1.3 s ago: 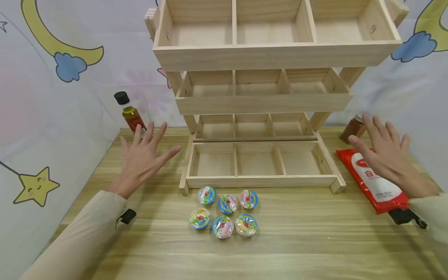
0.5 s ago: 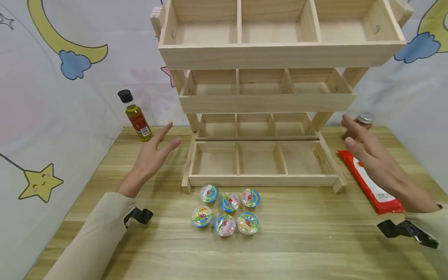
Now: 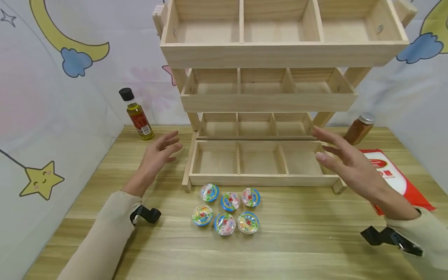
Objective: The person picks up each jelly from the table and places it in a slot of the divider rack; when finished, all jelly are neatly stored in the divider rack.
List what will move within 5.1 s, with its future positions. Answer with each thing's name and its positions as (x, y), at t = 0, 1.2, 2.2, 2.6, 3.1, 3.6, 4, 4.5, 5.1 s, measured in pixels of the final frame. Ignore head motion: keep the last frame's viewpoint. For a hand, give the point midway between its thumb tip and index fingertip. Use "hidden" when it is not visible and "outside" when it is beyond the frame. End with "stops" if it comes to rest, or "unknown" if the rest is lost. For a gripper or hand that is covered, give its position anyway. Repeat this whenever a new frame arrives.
pink jelly cup with blue-edged lid: (251, 198) (251, 198) (251, 198) (251, 198) (251, 198) (252, 195) (247, 180) (233, 166) (218, 157)
left hand: (177, 137) (183, 142) (188, 146) stops
right hand: (310, 142) (257, 167) (245, 182) (245, 189) (244, 197) (245, 196) (241, 182) (227, 167) (213, 157)

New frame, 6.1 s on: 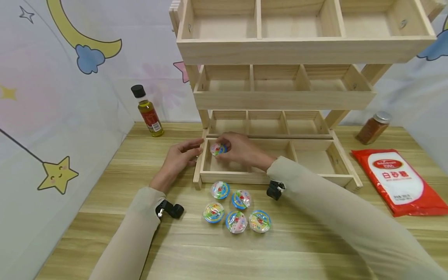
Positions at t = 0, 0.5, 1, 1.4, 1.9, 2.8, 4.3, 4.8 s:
right hand: (212, 150) (211, 152) (210, 153) (214, 152) (227, 152) (235, 182) (234, 201) (233, 201)

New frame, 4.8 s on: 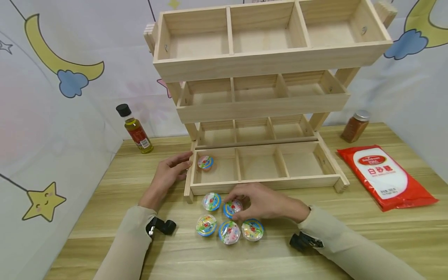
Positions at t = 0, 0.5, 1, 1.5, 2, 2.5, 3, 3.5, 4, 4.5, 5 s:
pink jelly cup with blue-edged lid: (232, 208) (228, 197) (215, 179) (209, 170) (207, 171) (205, 174) stops
right hand: (225, 210) (221, 198) (208, 180) (202, 171) (199, 171) (199, 173) (199, 174) (199, 174) (201, 174) (207, 170) (215, 182)

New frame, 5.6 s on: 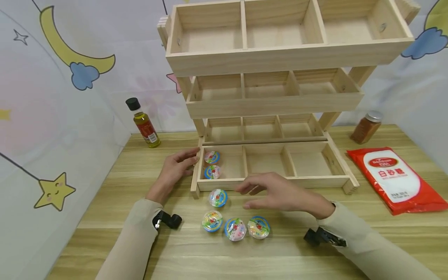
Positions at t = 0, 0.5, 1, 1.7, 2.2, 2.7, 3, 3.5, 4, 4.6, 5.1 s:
yellow jelly cup with blue-edged lid: (259, 228) (259, 228) (259, 228) (257, 227) (257, 225) (254, 218) (253, 210) (252, 187) (255, 162) (261, 150) (256, 152)
right hand: (236, 198) (243, 210) (246, 224) (250, 229) (250, 227) (248, 220) (246, 212) (246, 188) (249, 163) (253, 150) (248, 152)

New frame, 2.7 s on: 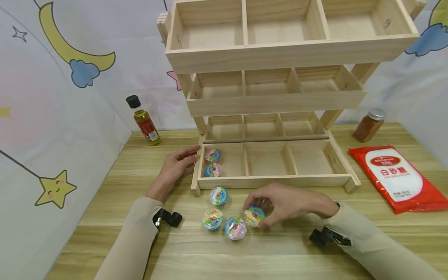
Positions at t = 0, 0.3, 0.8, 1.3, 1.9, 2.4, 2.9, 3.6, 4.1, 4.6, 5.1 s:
yellow jelly cup with blue-edged lid: (255, 216) (254, 209) (253, 185) (256, 161) (262, 148) (257, 151) (256, 153) stops
right hand: (248, 218) (247, 210) (246, 187) (249, 161) (254, 148) (249, 151) (248, 152) (253, 151) (250, 158) (238, 184) (229, 209)

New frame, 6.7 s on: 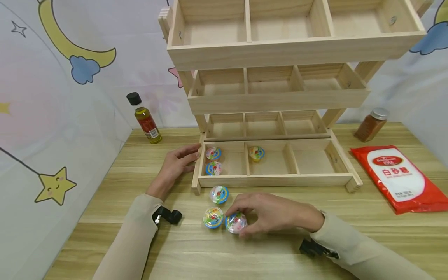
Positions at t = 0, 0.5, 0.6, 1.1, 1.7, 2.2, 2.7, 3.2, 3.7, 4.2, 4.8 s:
pink jelly cup with blue-edged lid: (236, 222) (239, 209) (240, 203) (250, 179) (258, 160) (260, 161) (260, 163) (259, 165) stops
right hand: (229, 226) (232, 211) (233, 206) (243, 181) (252, 163) (253, 161) (252, 163) stops

